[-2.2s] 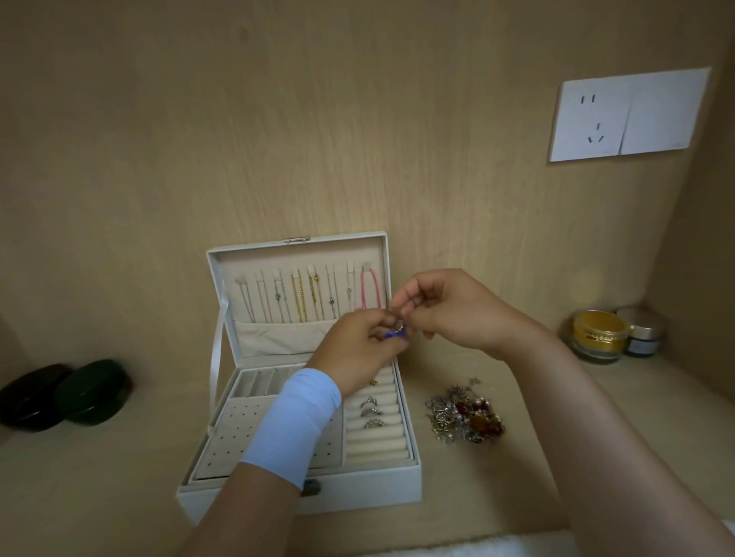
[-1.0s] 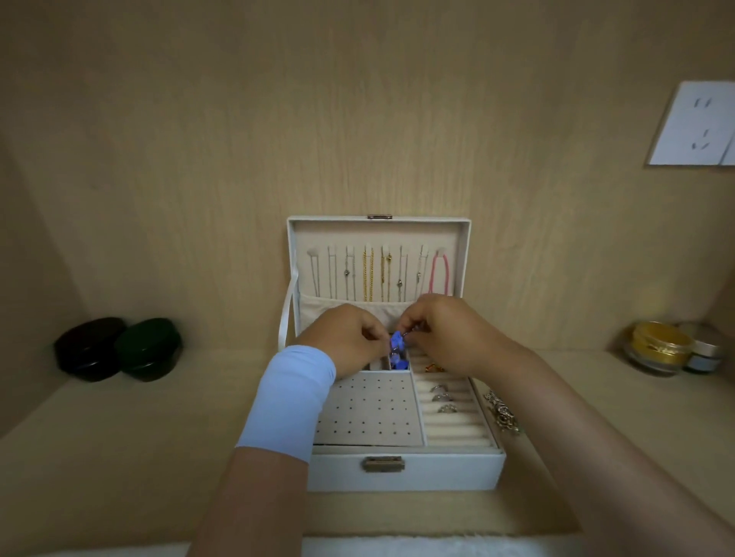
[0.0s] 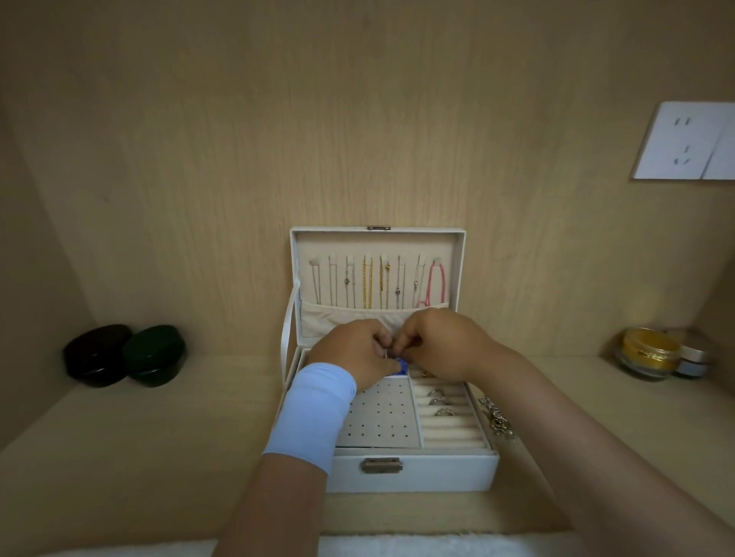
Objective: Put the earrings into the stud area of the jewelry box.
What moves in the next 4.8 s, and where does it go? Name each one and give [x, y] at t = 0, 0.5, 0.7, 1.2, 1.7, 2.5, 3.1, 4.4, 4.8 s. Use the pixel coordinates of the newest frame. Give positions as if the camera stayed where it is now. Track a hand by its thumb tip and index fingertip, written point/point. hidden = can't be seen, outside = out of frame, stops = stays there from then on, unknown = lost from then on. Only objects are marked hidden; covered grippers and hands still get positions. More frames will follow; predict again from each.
amber drop earring: [545, 426] [545, 426] [545, 426] [555, 422] [558, 373] [489, 339] [381, 364] stops
left hand: [401, 362]/[392, 344] [465, 355]/[471, 349] [524, 383]/[534, 382] [548, 424]/[551, 408] [544, 360]/[546, 362] [438, 324]/[443, 319] [359, 320]/[355, 311] [369, 348]/[377, 352] [380, 357]/[379, 353]
right hand: [401, 351]/[388, 355] [494, 336]/[483, 336] [558, 393]/[536, 392] [560, 420]/[554, 418] [573, 374]/[556, 360] [500, 333]/[484, 323] [378, 352]/[372, 352] [382, 352]/[367, 354] [382, 341]/[379, 351]

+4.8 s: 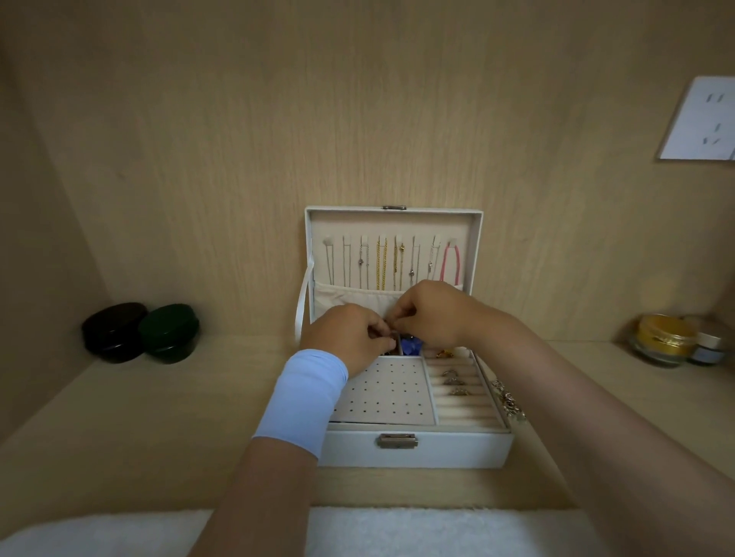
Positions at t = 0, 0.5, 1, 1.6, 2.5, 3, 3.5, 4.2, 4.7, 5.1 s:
small gold stud earring: hidden hidden hidden hidden [569, 369] [515, 316] [410, 384] [406, 391] [423, 413] [423, 413]
silver flower stud earring: hidden hidden hidden [547, 340] [545, 348] [495, 319] [392, 347] [384, 345] [380, 343] [364, 339]
left hand: [393, 338]/[392, 334] [404, 318]/[406, 313] [526, 354]/[537, 357] [554, 353]/[554, 342] [551, 346]/[542, 350] [496, 315]/[501, 327] [395, 340]/[385, 365] [386, 341]/[380, 365] [374, 339]/[378, 363] [347, 335]/[367, 354]
right hand: [396, 322]/[392, 332] [478, 303]/[465, 304] [553, 360]/[540, 351] [558, 341]/[554, 346] [568, 372]/[575, 378] [519, 326]/[508, 304] [428, 407]/[408, 388] [425, 408]/[401, 388] [423, 360]/[408, 343] [362, 351]/[360, 335]

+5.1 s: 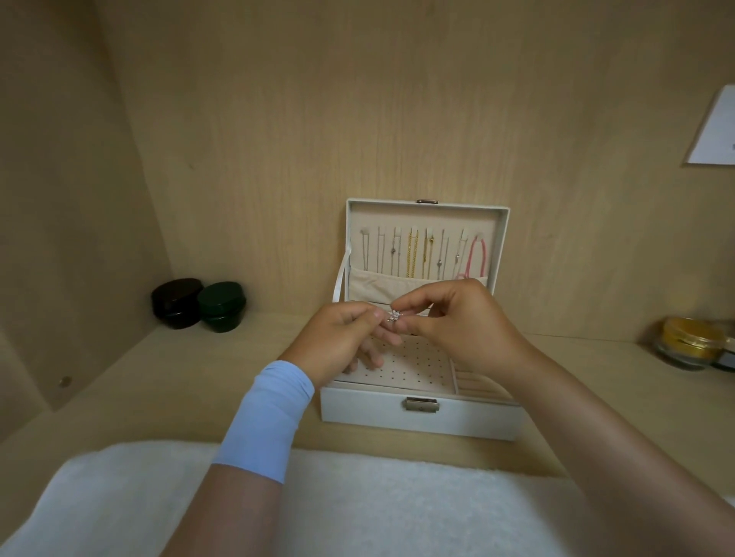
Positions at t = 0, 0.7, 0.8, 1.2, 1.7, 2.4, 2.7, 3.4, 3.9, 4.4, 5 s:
silver flower stud earring: [394, 315] [355, 302] [351, 305] [347, 333] [347, 337] stops
silver butterfly stud earring: hidden hidden hidden hidden hidden hidden hidden [553, 341] [549, 322] [527, 307] [411, 361]
silver butterfly stud earring: hidden hidden hidden hidden hidden hidden hidden hidden [534, 359] [533, 314] [417, 333]
left hand: [380, 309]/[397, 327] [349, 306]/[359, 310] [345, 310]/[356, 318] [333, 335]/[346, 331] [332, 330]/[347, 329] [419, 314]/[433, 311] [529, 326]/[537, 329] [547, 341]/[556, 341] [541, 327]/[548, 322] [524, 311]/[525, 308] [409, 368]/[417, 358]
right hand: [393, 323]/[392, 309] [355, 306]/[348, 295] [352, 309]/[343, 303] [350, 330]/[347, 333] [348, 335]/[346, 339] [517, 306]/[509, 305] [568, 347]/[554, 340] [553, 339]/[555, 345] [541, 362]/[526, 353] [535, 320]/[527, 315] [420, 339]/[409, 326]

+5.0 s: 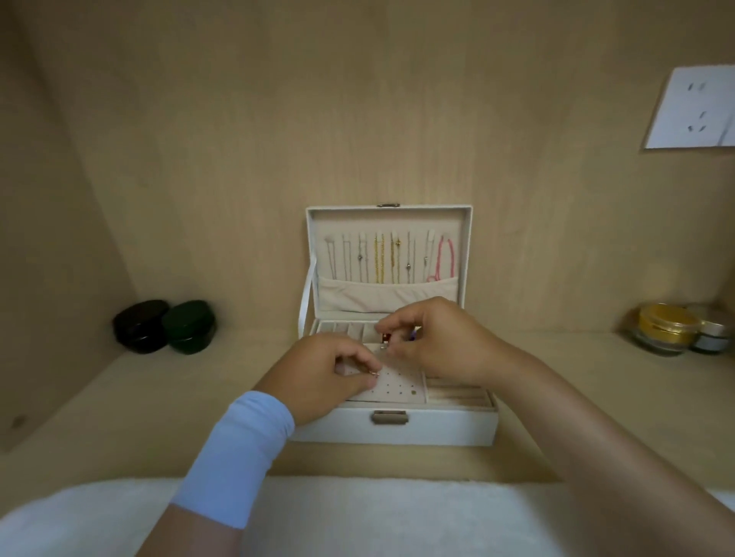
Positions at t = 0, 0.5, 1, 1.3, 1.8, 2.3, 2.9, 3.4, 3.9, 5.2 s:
silver butterfly stud earring: [377, 372] [367, 381] [366, 381] [365, 381] [363, 380] [364, 379] [344, 344] [336, 352] [342, 352] [329, 353]
silver butterfly stud earring: [382, 342] [335, 323] [321, 352] [320, 353] [328, 354] stops
left hand: [376, 379]/[383, 369] [337, 333]/[333, 322] [312, 346]/[320, 347] [310, 344]/[318, 345] [315, 343]/[330, 347] [325, 337]/[335, 330] [331, 356]/[335, 342] [329, 351]/[335, 348] [325, 344]/[330, 346] [469, 310]/[481, 309]
right hand: [386, 348]/[375, 335] [330, 335]/[332, 325] [329, 343]/[328, 349] [328, 354]/[322, 358] [357, 393]/[356, 378] [362, 388]/[352, 375] [345, 343]/[344, 343] [337, 349]/[336, 353] [345, 348]/[337, 354] [527, 322]/[514, 320]

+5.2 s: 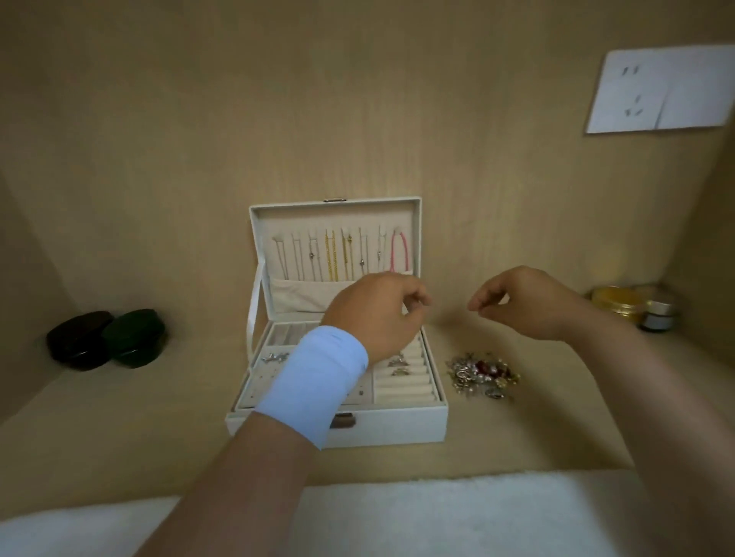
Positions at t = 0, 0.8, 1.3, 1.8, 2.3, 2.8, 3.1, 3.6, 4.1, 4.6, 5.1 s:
pearl stud earring: hidden [487, 333] [493, 305] [469, 291] [392, 300] [318, 335] [313, 336] [324, 342] [329, 343] [330, 345] [329, 387]
pearl stud earring: hidden hidden hidden [483, 353] [412, 307] [340, 386] [347, 387] stops
left hand: [420, 304]/[433, 302] [481, 341]/[493, 341] [493, 308]/[497, 304] [466, 294]/[463, 296] [390, 307]/[385, 308] [307, 338]/[309, 345] [304, 341]/[306, 346] [317, 344]/[317, 350] [324, 350]/[326, 356] [328, 353]/[328, 356] [316, 389]/[324, 387]
right hand: [484, 312]/[471, 311] [495, 337]/[508, 350] [488, 295]/[491, 277] [487, 355]/[479, 348] [420, 318]/[413, 308] [342, 387]/[340, 389] [347, 384]/[347, 387] [348, 385]/[345, 392] [329, 354]/[326, 338] [330, 352]/[327, 347] [332, 387]/[328, 386]

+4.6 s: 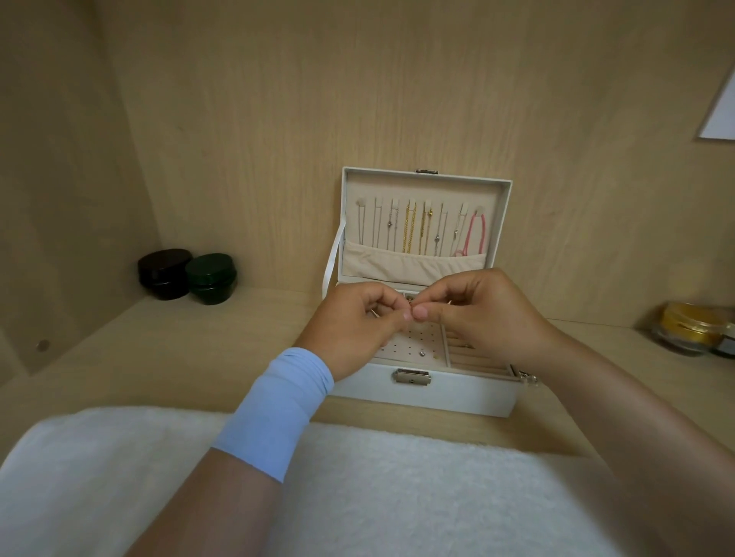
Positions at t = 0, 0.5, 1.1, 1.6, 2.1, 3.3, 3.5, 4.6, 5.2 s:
pearl stud earring: [411, 306] [402, 347] [402, 345] [410, 351] stops
gold dangling earring: hidden hidden hidden hidden hidden hidden [580, 352] [538, 303] [404, 289]
left hand: [410, 313]/[412, 315] [392, 345]/[399, 345] [396, 338]/[404, 335] [408, 335]/[419, 335] [585, 332]/[584, 334] [577, 354]/[571, 354] [572, 357]/[564, 355] [513, 307]/[520, 306] [358, 287]/[369, 278]
right hand: [413, 311]/[411, 306] [409, 345]/[403, 345] [404, 347]/[406, 344] [499, 287]/[501, 293] [587, 352]/[565, 346] [576, 348]/[568, 345] [585, 350]/[583, 349] [541, 298]/[532, 295] [405, 282]/[401, 281]

